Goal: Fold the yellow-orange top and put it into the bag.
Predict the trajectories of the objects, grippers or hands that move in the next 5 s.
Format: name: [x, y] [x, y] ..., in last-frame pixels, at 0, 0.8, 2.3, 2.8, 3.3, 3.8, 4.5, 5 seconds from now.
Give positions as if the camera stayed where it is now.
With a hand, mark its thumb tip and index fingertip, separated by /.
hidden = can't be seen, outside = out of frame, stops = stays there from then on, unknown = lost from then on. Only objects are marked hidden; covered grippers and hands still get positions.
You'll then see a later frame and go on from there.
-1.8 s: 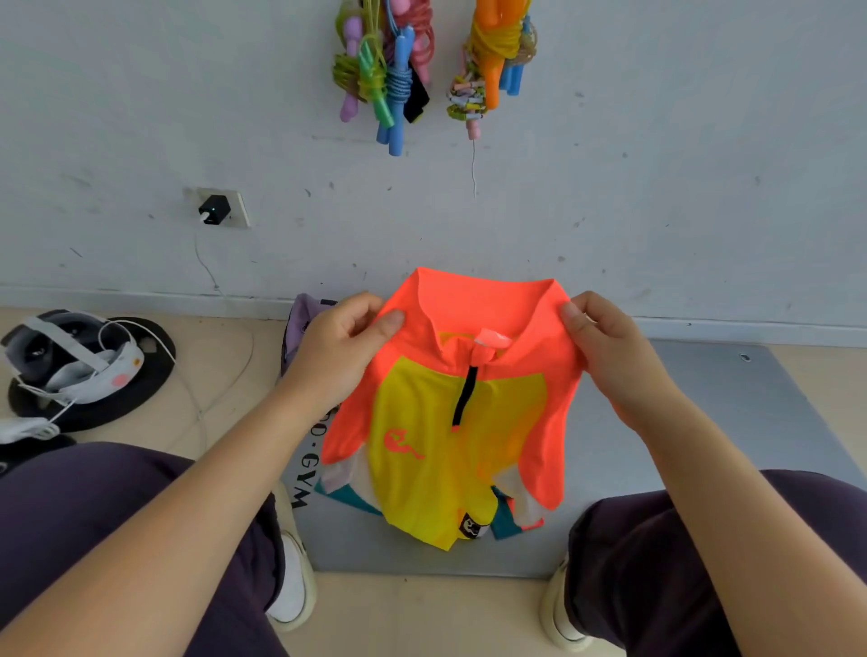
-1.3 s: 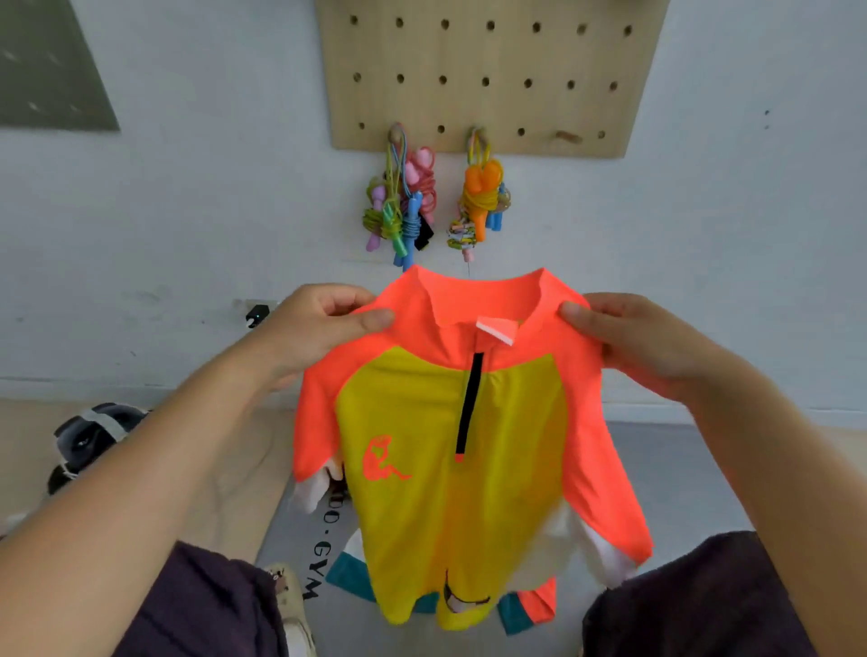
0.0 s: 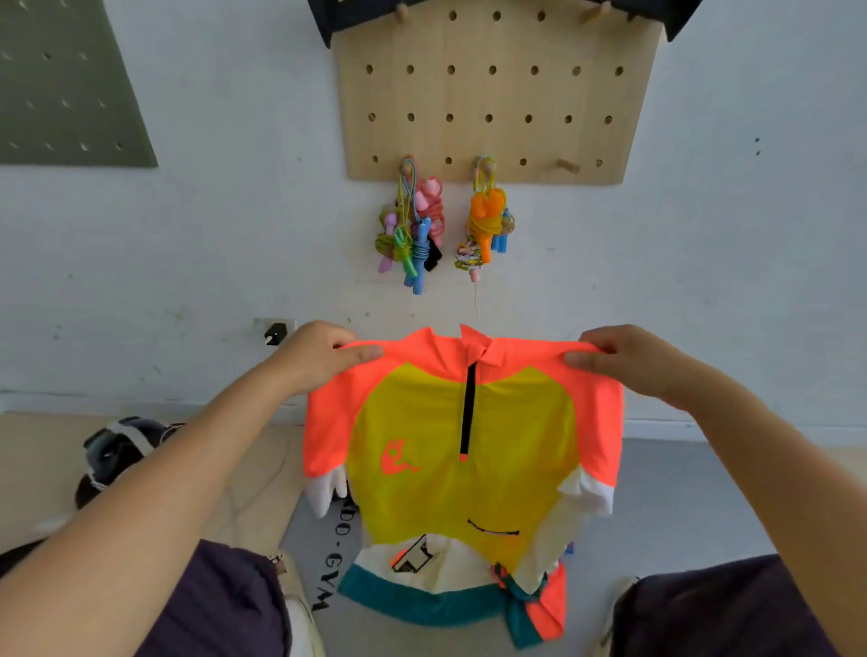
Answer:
yellow and orange zip-neck top: [461, 454] [462, 528] [459, 610] [457, 614] [448, 562] [452, 561] [451, 564] [457, 575]
left hand: [384, 348]/[339, 362] [397, 400]/[371, 412] [374, 592]/[362, 605] [377, 597]/[374, 611] [344, 528]/[338, 522] [353, 543]/[354, 529] [351, 523]/[350, 529] [407, 528]/[408, 525]
right hand: [561, 356]/[594, 371] [514, 402]/[531, 414] [521, 588]/[539, 610] [525, 589]/[523, 598] [556, 519]/[561, 523] [558, 521]/[554, 516] [552, 499]/[553, 502] [493, 512]/[502, 507]

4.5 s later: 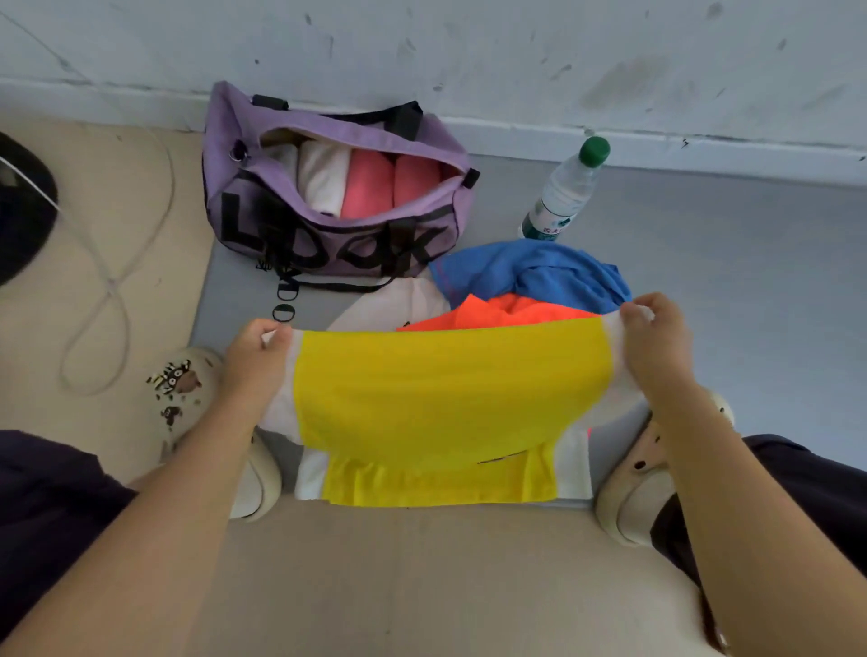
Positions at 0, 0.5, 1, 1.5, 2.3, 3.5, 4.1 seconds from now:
yellow and orange zip-neck top: [447, 393] [456, 396] [454, 396] [449, 405] [492, 259] [457, 427] [461, 422]
left hand: [285, 326]/[285, 334] [381, 326]/[383, 317] [388, 349]/[374, 343] [373, 368]/[331, 373] [314, 245]/[235, 296] [359, 358]/[332, 319] [404, 357]/[383, 353]
right hand: [631, 305]/[626, 306] [520, 315]/[536, 306] [537, 322]/[550, 316] [539, 371]/[584, 372] [664, 249]/[711, 269] [526, 383]/[551, 360] [532, 366]/[539, 370]

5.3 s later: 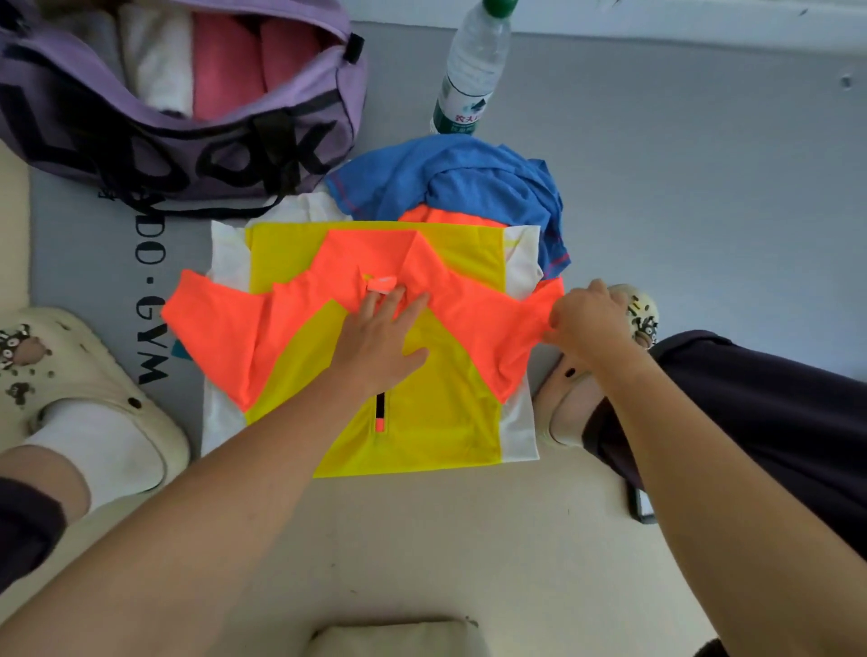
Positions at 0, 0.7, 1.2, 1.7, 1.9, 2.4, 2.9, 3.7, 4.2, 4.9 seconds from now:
yellow and orange zip-neck top: [393, 359] [383, 358] [385, 356] [384, 351] [378, 346] [379, 347] [374, 344] [366, 348] [372, 341] [373, 345]
left hand: [427, 349]/[422, 291] [511, 352]/[514, 372] [534, 340]/[530, 338] [522, 353]/[534, 338] [503, 348]/[515, 333] [466, 325]/[472, 339] [471, 332]/[472, 323] [440, 353]/[430, 336] [417, 355]/[415, 351] [415, 388]/[395, 382]
right hand: [549, 322]/[559, 320] [560, 325]/[558, 321] [529, 343]/[528, 338] [529, 335]/[521, 300] [526, 338]/[523, 331] [519, 309]/[533, 307] [493, 367]/[501, 315] [510, 338]/[495, 298] [504, 315]/[504, 312] [496, 328]/[518, 323]

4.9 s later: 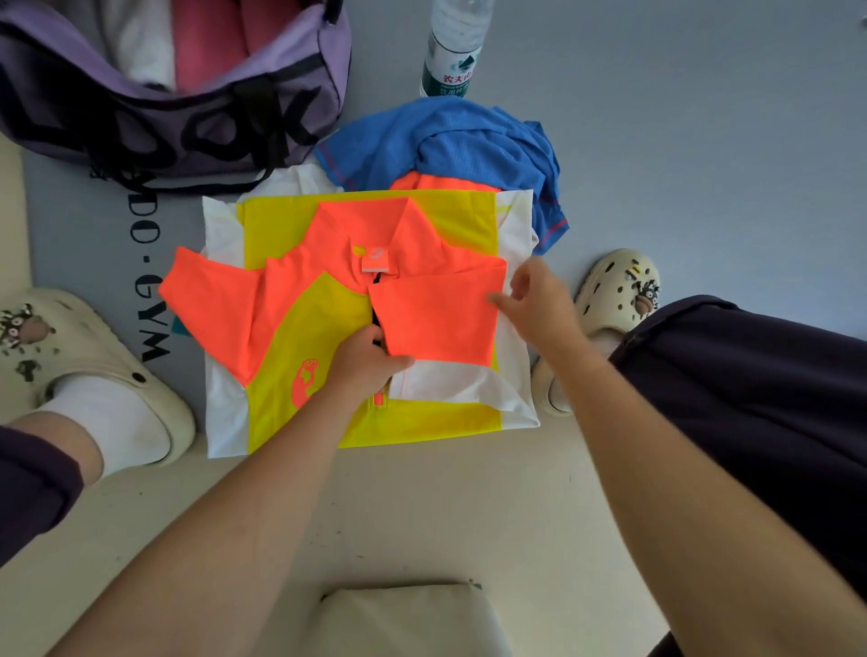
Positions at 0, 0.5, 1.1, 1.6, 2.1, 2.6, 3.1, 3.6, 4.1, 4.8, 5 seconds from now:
left hand: [412, 359]/[392, 353] [405, 368]/[397, 373] [292, 287]/[279, 280] [199, 308]/[164, 314] [175, 314]/[156, 318] [259, 329]/[258, 309] [275, 378]/[262, 386] [268, 363]/[246, 369] [255, 318]/[246, 327] [437, 384]/[436, 365] [439, 388]/[438, 367]
right hand: [491, 296]/[514, 290] [516, 366]/[508, 365] [425, 306]/[441, 304] [332, 344]/[329, 287] [331, 305]/[332, 277] [320, 319]/[326, 330] [340, 299]/[343, 301] [350, 298]/[361, 293] [370, 323]/[382, 334] [480, 363]/[511, 349] [490, 383]/[509, 389]

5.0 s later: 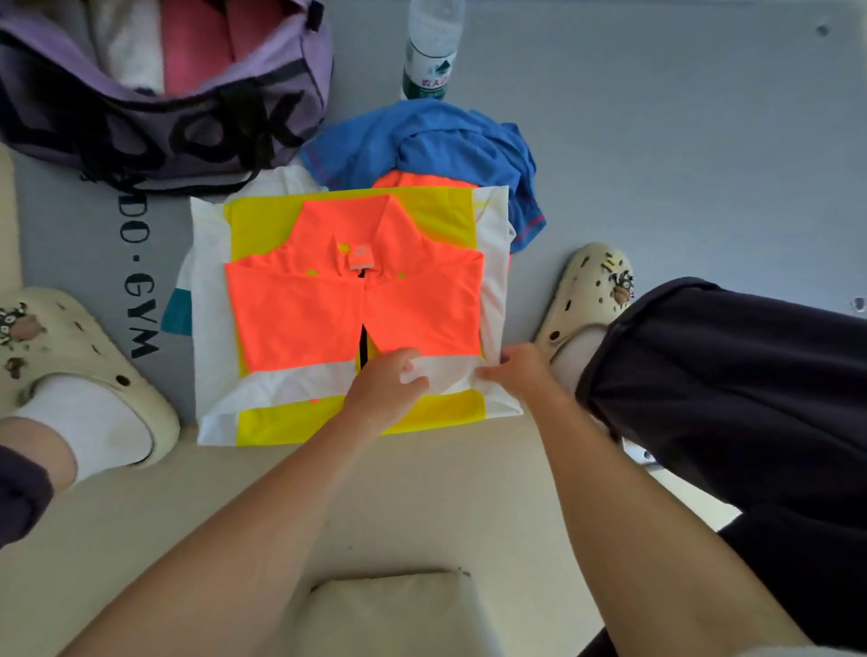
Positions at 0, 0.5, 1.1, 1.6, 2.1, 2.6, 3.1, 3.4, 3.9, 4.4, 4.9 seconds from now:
yellow and orange zip-neck top: [355, 312] [354, 310] [341, 309] [273, 319] [271, 319] [307, 322] [307, 321] [311, 322] [311, 324] [312, 324] [305, 329]
left hand: [424, 379]/[423, 359] [467, 350]/[461, 350] [444, 344]/[421, 333] [226, 330]/[221, 331] [212, 350]/[203, 362] [309, 373]/[276, 416] [355, 376]/[318, 306] [330, 388]/[262, 351] [333, 444]/[327, 448] [336, 449]/[327, 459] [276, 329]/[238, 299]
right hand: [474, 375]/[492, 379] [465, 378]/[458, 377] [430, 245]/[449, 256] [200, 237]/[219, 241] [317, 328]/[342, 346] [370, 306]/[399, 317] [432, 344]/[449, 371] [399, 375]/[405, 387] [439, 371]/[448, 378] [416, 388]/[429, 403] [323, 349]/[315, 300]

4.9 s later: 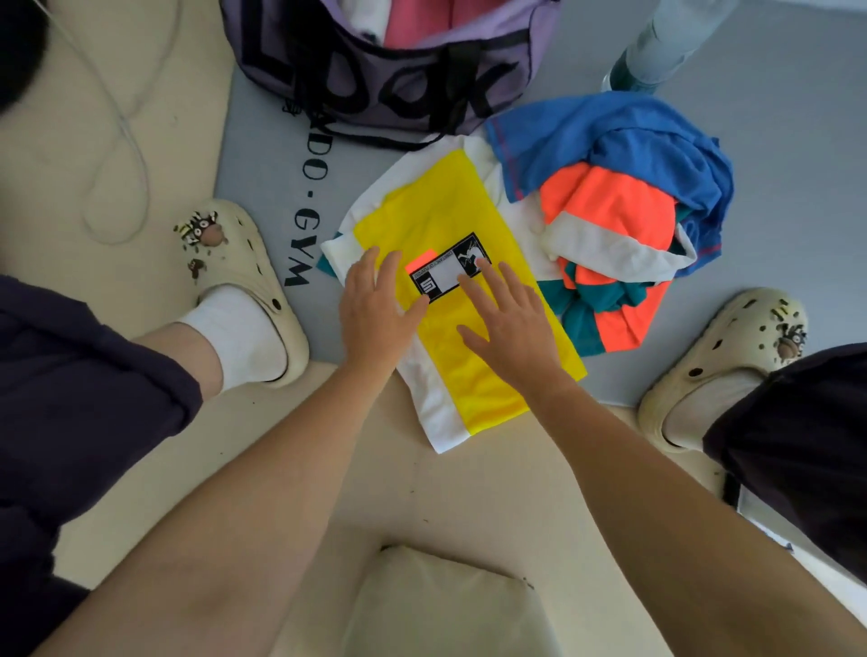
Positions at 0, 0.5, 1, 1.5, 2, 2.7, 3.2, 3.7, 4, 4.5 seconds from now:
yellow and orange zip-neck top: [450, 301] [452, 298] [468, 294] [470, 279] [464, 294] [463, 292] [462, 290] [461, 296] stops
left hand: [423, 294]/[395, 256] [411, 215]/[385, 176] [448, 205]/[432, 204] [465, 250]/[447, 207] [428, 331]/[397, 337] [431, 299]/[389, 311] [441, 298]/[422, 310] [417, 306]/[414, 305] [408, 312]/[399, 306] [393, 305]/[376, 264]
right hand: [461, 325]/[467, 276] [472, 214]/[494, 196] [494, 178]/[498, 190] [505, 256]/[536, 242] [533, 316]/[560, 334] [509, 298]/[550, 287] [500, 288]/[549, 275] [516, 297]/[534, 321] [512, 289]/[508, 287] [522, 294]/[540, 265]

